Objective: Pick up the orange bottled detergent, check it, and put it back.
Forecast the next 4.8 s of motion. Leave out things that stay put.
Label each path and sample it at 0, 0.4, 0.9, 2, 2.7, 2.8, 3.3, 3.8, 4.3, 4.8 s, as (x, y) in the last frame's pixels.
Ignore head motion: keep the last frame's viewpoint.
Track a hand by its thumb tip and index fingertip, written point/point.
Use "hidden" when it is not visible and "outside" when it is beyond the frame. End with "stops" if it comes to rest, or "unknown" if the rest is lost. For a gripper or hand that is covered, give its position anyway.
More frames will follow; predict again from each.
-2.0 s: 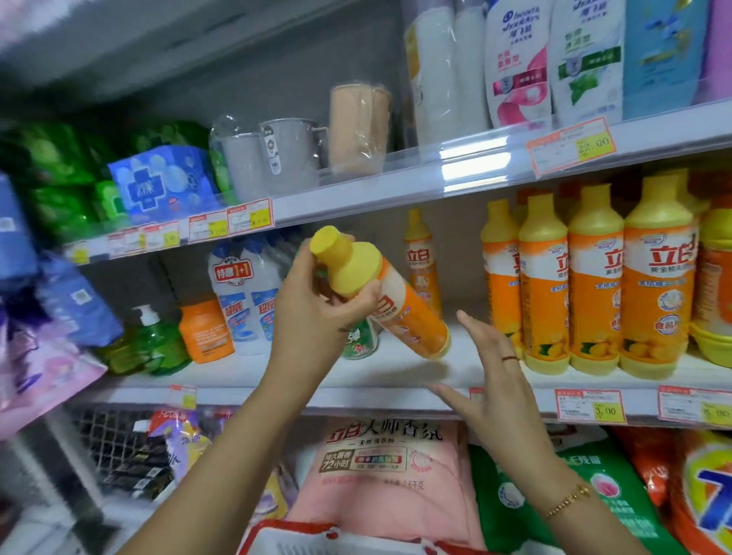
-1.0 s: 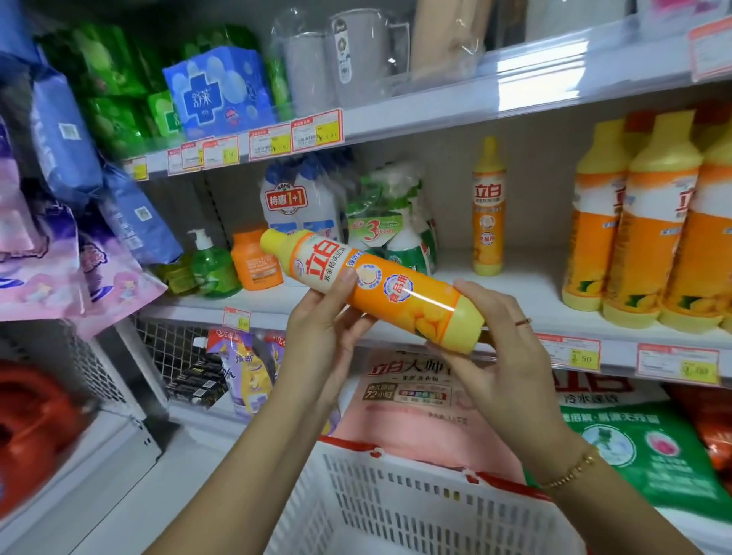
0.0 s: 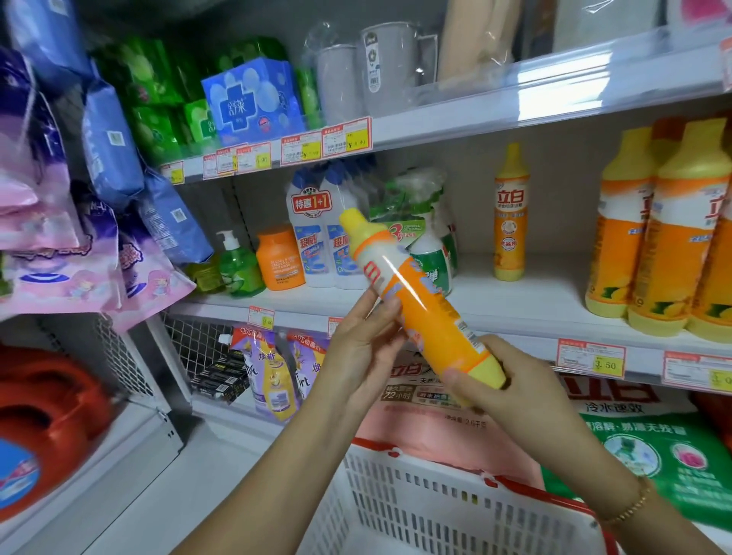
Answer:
orange detergent bottle with yellow cap: (423, 302) (444, 341) (453, 348) (558, 225) (554, 213) stops
orange detergent bottle with yellow cap: (510, 213) (510, 213) (510, 213) (510, 213) (510, 213) (510, 213) (517, 213) (500, 218) (426, 287) (430, 292)
left hand: (402, 300)/(405, 278) (422, 314)/(438, 309) (413, 311)/(443, 323) (565, 262)/(536, 235) (566, 236)/(545, 221) (565, 236)/(540, 220) (529, 210)/(492, 193) (510, 241)/(484, 207) (415, 276)/(416, 266) (409, 278)/(412, 261)
right hand: (438, 373)/(454, 361) (493, 354)/(444, 410) (485, 334)/(437, 403) (557, 317)/(583, 335) (578, 303)/(584, 325) (578, 303)/(584, 325) (572, 302)/(579, 323) (531, 301)/(557, 257) (481, 355)/(500, 296) (519, 301)/(487, 320)

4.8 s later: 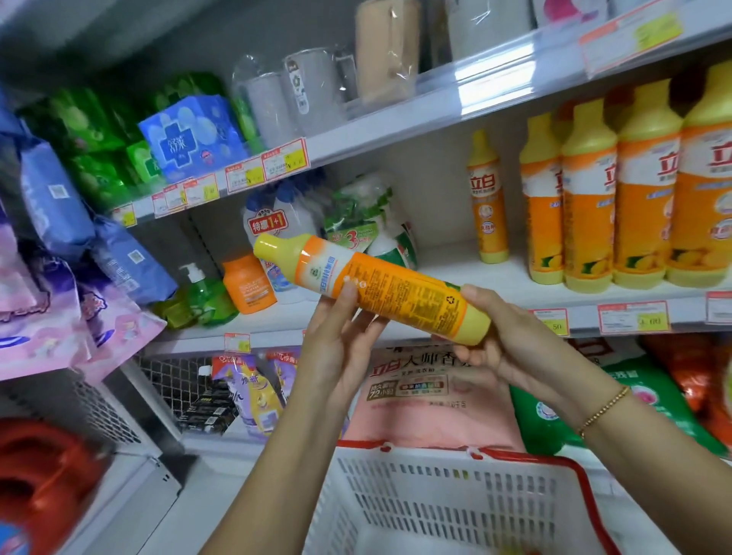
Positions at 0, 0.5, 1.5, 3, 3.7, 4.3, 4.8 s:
orange detergent bottle with yellow cap: (373, 289) (380, 296) (391, 302) (460, 203) stops
orange detergent bottle with yellow cap: (543, 200) (543, 200) (543, 200) (543, 200) (540, 200) (455, 224) (436, 224)
orange detergent bottle with yellow cap: (589, 198) (589, 198) (589, 198) (589, 198) (590, 194) (584, 196) (559, 202)
left hand: (353, 280)/(358, 263) (357, 293)/(362, 278) (403, 307)/(392, 287) (471, 208)/(462, 196) (554, 227)/(536, 217) (475, 249)/(457, 230) (454, 254)/(428, 237)
right hand: (453, 283)/(433, 305) (430, 346)/(431, 297) (430, 377)/(416, 356) (498, 282)/(526, 299) (579, 248)/(614, 215) (566, 250)/(614, 226) (541, 261)/(586, 242)

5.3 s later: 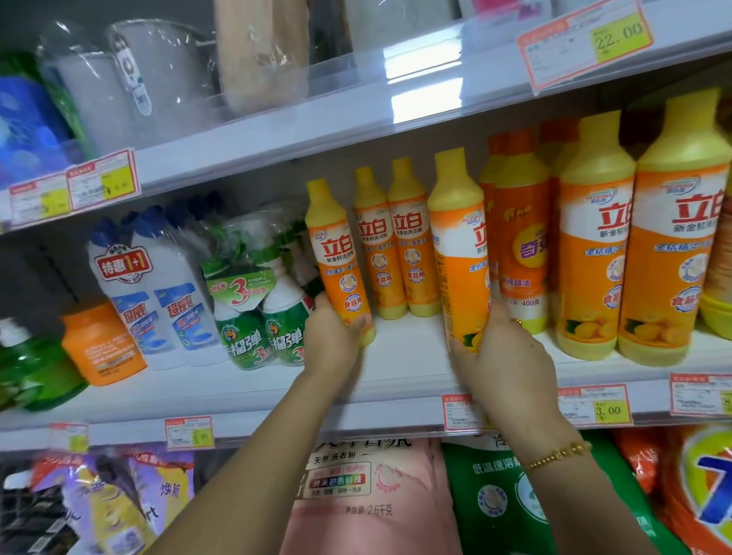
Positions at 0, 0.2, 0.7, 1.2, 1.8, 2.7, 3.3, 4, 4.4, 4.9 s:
orange detergent bottle with yellow cap: (340, 263) (343, 259) (344, 250) (340, 244) stops
orange detergent bottle with yellow cap: (462, 254) (460, 252) (455, 254) (439, 254) (415, 251) (421, 245) stops
orange detergent bottle with yellow cap: (595, 237) (595, 237) (595, 237) (595, 237) (595, 237) (595, 237) (550, 250) (340, 271) (366, 260) (375, 255)
orange detergent bottle with yellow cap: (675, 230) (675, 230) (675, 230) (675, 230) (675, 230) (675, 230) (662, 232) (585, 243) (514, 250) (452, 258)
left hand: (367, 315)/(337, 298) (366, 308)/(341, 292) (348, 294)/(344, 297) (431, 293)/(406, 283) (437, 322)/(412, 292) (594, 300)/(535, 259) (582, 318)/(537, 279) (362, 322)/(343, 296) (378, 308)/(364, 286) (386, 302)/(370, 286)
right hand: (452, 326)/(486, 288) (451, 326)/(479, 299) (445, 324)/(477, 307) (423, 332)/(463, 309) (445, 323)/(445, 305) (643, 290)/(691, 270) (628, 324)/(700, 292) (557, 330)/(604, 315) (497, 331)/(536, 312) (438, 332)/(477, 318)

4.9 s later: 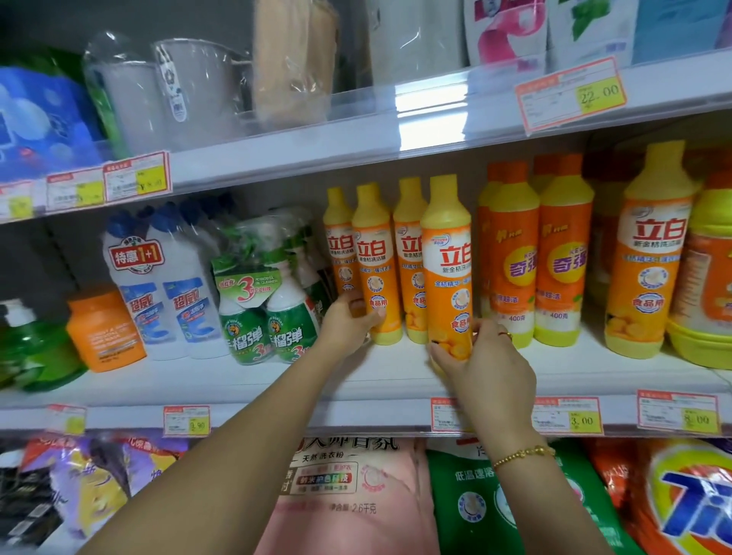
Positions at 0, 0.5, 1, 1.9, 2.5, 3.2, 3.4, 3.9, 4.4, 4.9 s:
orange detergent bottle with yellow cap: (448, 271) (402, 280) (340, 284) (345, 269) stops
orange detergent bottle with yellow cap: (648, 251) (648, 251) (648, 251) (648, 251) (657, 251) (609, 276) (498, 284) (430, 274) stops
left hand: (385, 308)/(370, 293) (391, 313)/(367, 308) (358, 329)/(333, 310) (357, 305)/(345, 298) (675, 278)/(613, 240) (629, 306)/(599, 256) (510, 308)/(496, 261) (442, 277)/(422, 252) (448, 310)/(421, 287) (309, 323)/(290, 301)
right hand: (431, 339)/(468, 329) (394, 351)/(420, 326) (435, 342)/(440, 348) (487, 353)/(492, 358) (657, 391)/(664, 369) (621, 385)/(646, 377) (563, 376)/(567, 383) (504, 377)/(513, 392) (507, 380)/(515, 395) (430, 403)/(449, 397)

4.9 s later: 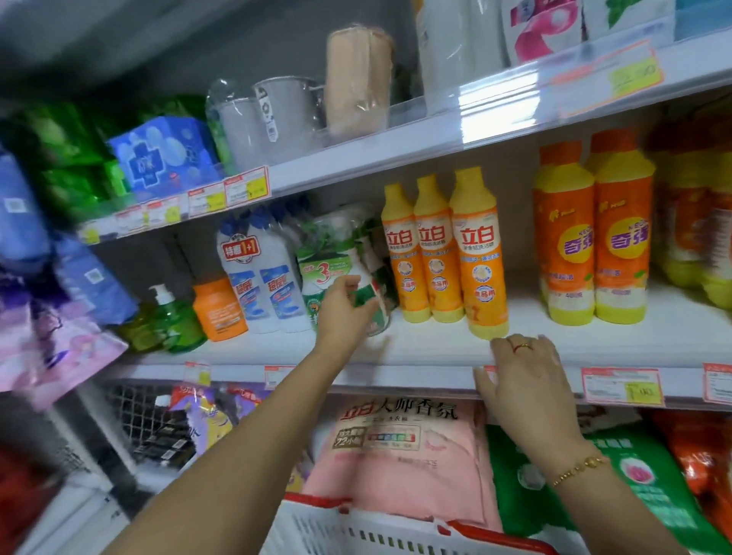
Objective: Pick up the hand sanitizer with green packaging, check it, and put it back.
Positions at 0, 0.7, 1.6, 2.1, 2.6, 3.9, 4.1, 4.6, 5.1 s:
green and white spray bottle twin pack: (340, 280) (341, 292) (266, 299) (267, 323) (235, 316) (218, 326) (228, 309) (283, 319) (263, 347)
left hand: (376, 300)/(360, 282) (324, 322)/(308, 280) (243, 383)/(207, 312) (230, 336)/(238, 324) (192, 316)/(215, 308) (205, 347)/(206, 344) (211, 348)/(228, 308) (214, 363)/(244, 350) (184, 340)/(246, 344)
right hand: (484, 370)/(504, 367) (370, 344)/(398, 304) (261, 393)/(304, 281) (275, 358)/(322, 284) (238, 374)/(272, 307) (231, 410)/(230, 323) (239, 382)/(254, 297) (317, 343)/(321, 333) (321, 326)/(310, 343)

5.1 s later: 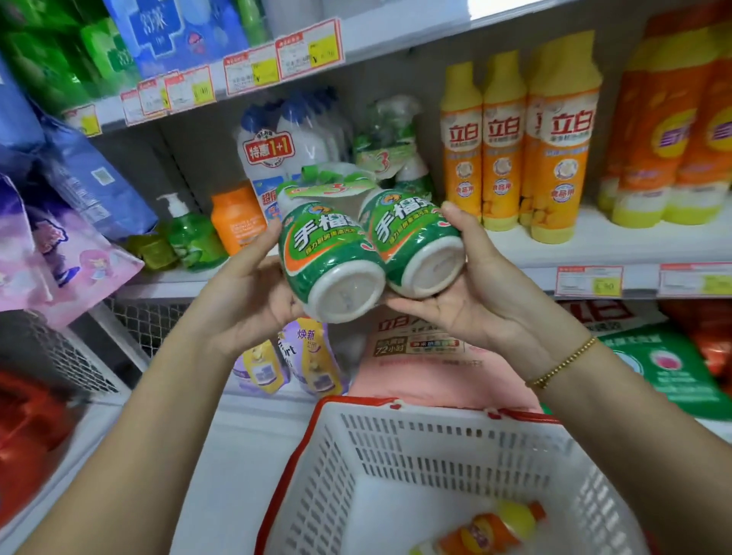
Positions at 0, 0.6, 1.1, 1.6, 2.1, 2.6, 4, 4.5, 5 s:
green and white spray bottle twin pack: (364, 238) (645, 282) outside outside outside outside hidden hidden hidden
green and white spray bottle twin pack: (391, 155) (391, 155) (391, 155) (391, 155) (391, 155) (391, 155) (391, 184) (341, 182) (333, 241)
left hand: (291, 224)/(340, 236) (597, 380)/(564, 302) (722, 502)/(712, 482) (692, 537)/(652, 527) (686, 530)/(664, 513) (492, 262)/(474, 292) (388, 230)/(362, 186) (369, 254)/(319, 197) (340, 268)/(325, 254)
right hand: (435, 212)/(395, 241) (659, 365)/(610, 264) outside outside outside (577, 278)/(579, 281) (455, 228)/(459, 214) (387, 261)/(408, 180) (378, 262)/(396, 205)

